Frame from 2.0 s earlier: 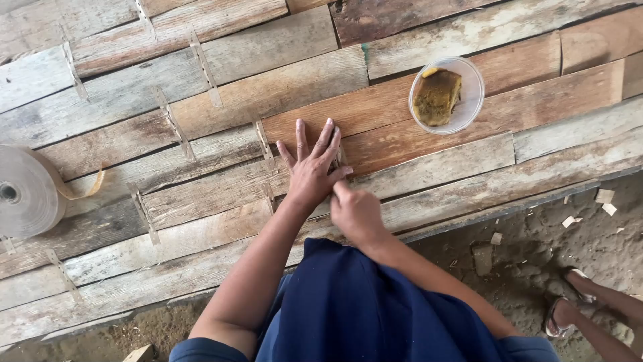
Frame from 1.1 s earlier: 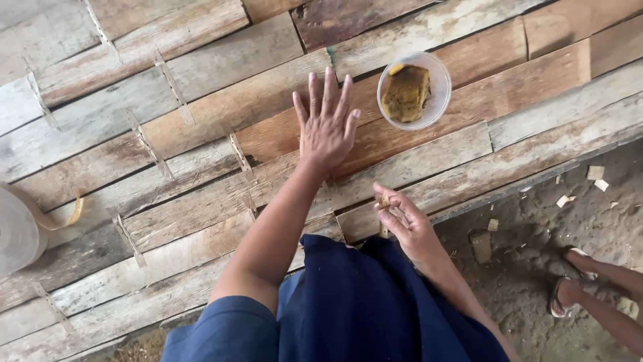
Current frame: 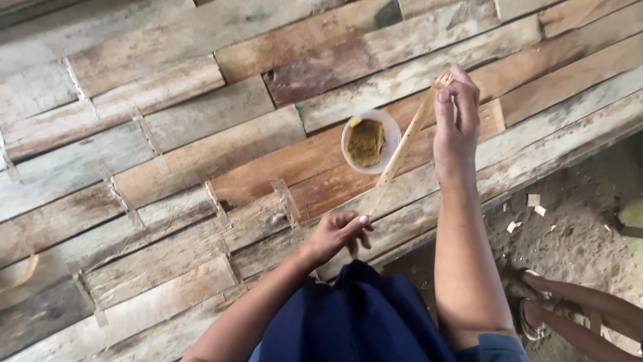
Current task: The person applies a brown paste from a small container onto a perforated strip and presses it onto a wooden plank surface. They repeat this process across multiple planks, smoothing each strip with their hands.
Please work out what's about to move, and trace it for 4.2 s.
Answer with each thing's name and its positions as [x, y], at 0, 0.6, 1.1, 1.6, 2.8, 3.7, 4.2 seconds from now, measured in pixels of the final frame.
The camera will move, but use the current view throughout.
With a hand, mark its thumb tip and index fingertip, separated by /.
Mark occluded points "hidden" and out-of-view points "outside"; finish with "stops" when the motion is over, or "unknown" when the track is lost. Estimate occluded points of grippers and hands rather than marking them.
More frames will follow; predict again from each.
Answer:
perforated brown paper tape strip: [399, 153] [370, 124] [360, 184] [335, 254] [229, 70] [222, 59] [224, 67]
left hand: [366, 218]/[371, 233] [356, 157]/[360, 174] [369, 204]/[369, 233] [350, 250]/[359, 253] outside outside outside
right hand: [444, 94]/[433, 94] [377, 174]/[350, 147] [377, 172]/[351, 146] [325, 153]/[309, 121] [187, 9]/[197, 20] [195, 16]/[199, 24] [196, 13]/[200, 26]

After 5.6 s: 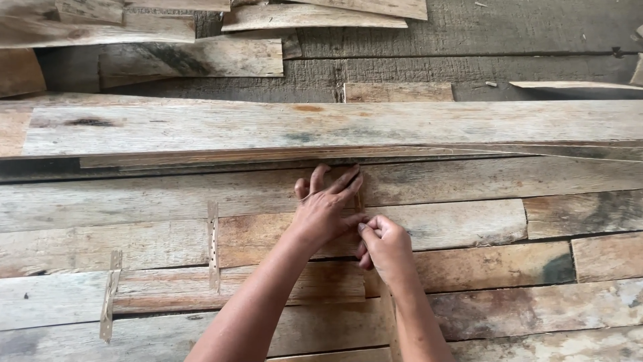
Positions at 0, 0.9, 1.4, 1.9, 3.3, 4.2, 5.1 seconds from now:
perforated brown paper tape strip: [387, 307] [406, 179] [407, 225] [407, 282] [369, 322] [371, 328] [372, 351]
left hand: [361, 220]/[360, 179] [362, 223]/[362, 174] [361, 224]/[349, 159] [351, 183]/[358, 167] [360, 248]/[359, 247] [358, 266]/[367, 251] [368, 298]/[372, 258]
right hand: [361, 229]/[358, 238] [381, 194]/[405, 192] [346, 160]/[397, 152] [376, 215]/[381, 200] [367, 326]/[372, 336] [368, 319]/[371, 334] [367, 320]/[372, 339]

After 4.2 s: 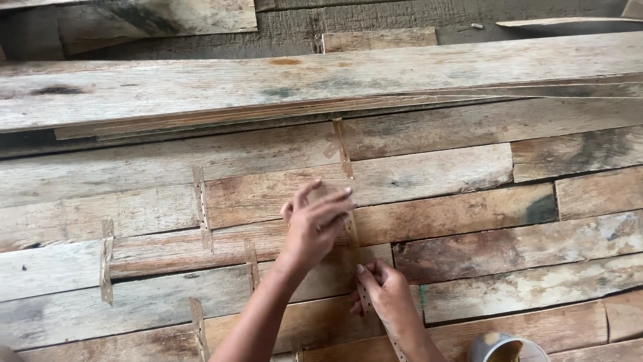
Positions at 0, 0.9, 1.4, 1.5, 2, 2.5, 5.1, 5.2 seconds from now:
perforated brown paper tape strip: [360, 274] [361, 293] [357, 278] [370, 274] [440, 249] [447, 231] outside outside
left hand: [344, 216]/[352, 202] [357, 247]/[359, 210] [362, 261]/[357, 209] [363, 263]/[358, 209] [345, 263]/[342, 200] [354, 265]/[345, 197] [482, 267]/[461, 203] [521, 313]/[508, 235]
right hand: [358, 267]/[360, 280] [356, 267]/[361, 283] [354, 271]/[355, 281] [337, 290]/[335, 289] [354, 219]/[380, 195] [354, 235]/[381, 209] unknown

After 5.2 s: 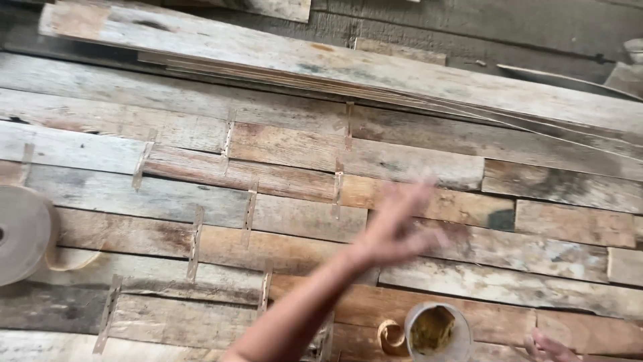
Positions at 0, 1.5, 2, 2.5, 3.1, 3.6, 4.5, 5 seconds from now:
perforated brown paper tape strip: [391, 336] [510, 360] outside outside outside [372, 286] [370, 267] [366, 269]
left hand: [439, 246]/[443, 189] outside outside outside [365, 295]/[370, 293] [367, 206]/[365, 202] [367, 190]/[372, 187] [372, 217]/[376, 196]
right hand: [530, 356]/[529, 339] outside/[444, 346] outside/[418, 330] outside outside [364, 336]/[367, 319] [360, 311]/[362, 315] [358, 310]/[359, 318]

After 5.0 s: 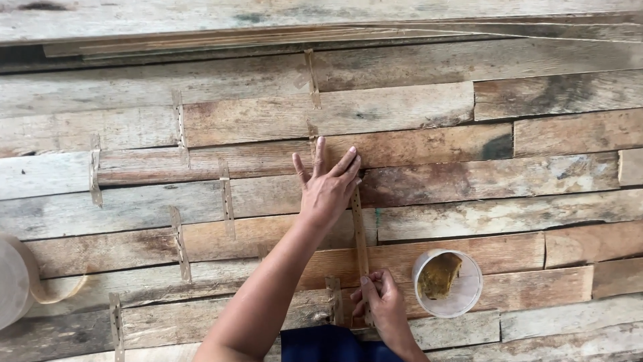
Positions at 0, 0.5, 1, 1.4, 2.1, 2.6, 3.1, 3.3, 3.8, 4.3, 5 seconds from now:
perforated brown paper tape strip: [361, 243] [361, 251] [362, 257] [352, 255] [371, 277] [383, 278] [415, 259] [417, 275] [394, 272] [398, 271] [390, 303]
left hand: [359, 181]/[361, 156] [348, 197]/[363, 162] [361, 212]/[362, 178] [363, 222]/[362, 176] [391, 162]/[385, 124] [393, 126]/[384, 92] [404, 180]/[401, 180] [415, 250]/[419, 265] [390, 235]/[391, 218] [395, 240]/[393, 213] [385, 284]/[379, 251]
right hand: [363, 278]/[366, 285] [362, 279]/[366, 285] [362, 279]/[365, 286] [343, 283]/[344, 287] [380, 299]/[382, 307] [393, 312]/[388, 314] [413, 287]/[408, 286] [417, 296]/[415, 299] [395, 279]/[394, 290] [397, 276]/[395, 288] [395, 325]/[390, 325]

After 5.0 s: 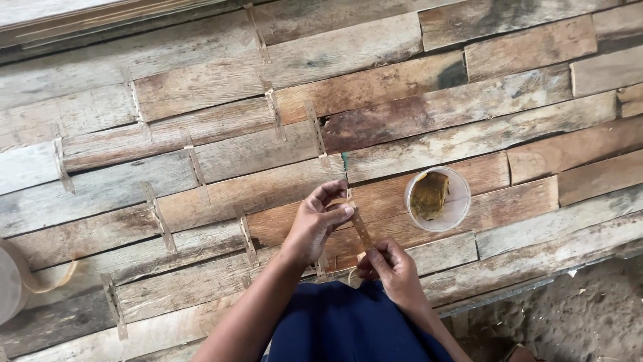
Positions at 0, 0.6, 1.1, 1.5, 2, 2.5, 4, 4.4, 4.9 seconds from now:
perforated brown paper tape strip: [362, 231] [397, 334] outside outside outside outside [434, 194] [399, 194] [477, 323]
left hand: [352, 212]/[346, 186] [381, 343]/[396, 321] outside outside outside outside [416, 173]/[417, 167] [420, 241]/[418, 258] outside
right hand: [369, 251]/[367, 253] [410, 323]/[404, 309] outside outside outside outside [408, 220]/[429, 192] [409, 222]/[428, 193] [435, 271]/[434, 219]

